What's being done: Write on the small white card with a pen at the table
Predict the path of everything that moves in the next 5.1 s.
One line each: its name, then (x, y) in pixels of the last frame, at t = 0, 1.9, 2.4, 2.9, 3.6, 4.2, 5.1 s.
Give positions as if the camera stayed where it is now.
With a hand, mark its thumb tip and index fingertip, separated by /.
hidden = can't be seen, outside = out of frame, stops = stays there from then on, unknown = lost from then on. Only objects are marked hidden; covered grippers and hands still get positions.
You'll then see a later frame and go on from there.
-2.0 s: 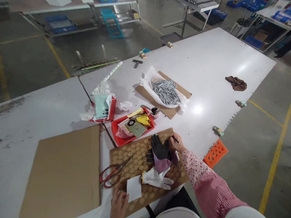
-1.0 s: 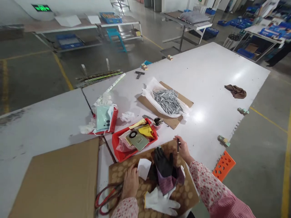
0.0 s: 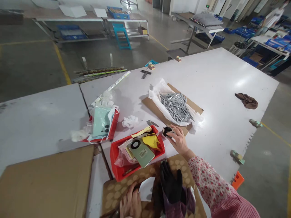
small white card: (147, 189) hidden (147, 187) (147, 188) (149, 189) outside outside
black pen: (170, 137) (194, 137) (192, 161) (193, 171) outside outside outside
white work glove: outside outside outside outside outside (185, 213) (185, 213)
right hand: (169, 138)/(167, 134) (187, 134)/(187, 136) (183, 158)/(183, 159) (184, 164)/(184, 165) outside outside outside

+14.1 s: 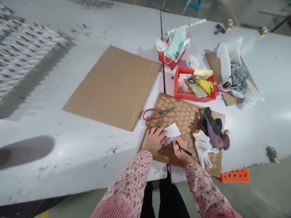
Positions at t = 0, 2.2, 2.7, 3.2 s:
small white card: (171, 133) hidden hidden (159, 175)
black pen: (183, 149) (206, 84) hidden hidden
right hand: (175, 142)/(174, 146) (203, 82)/(200, 87) unknown

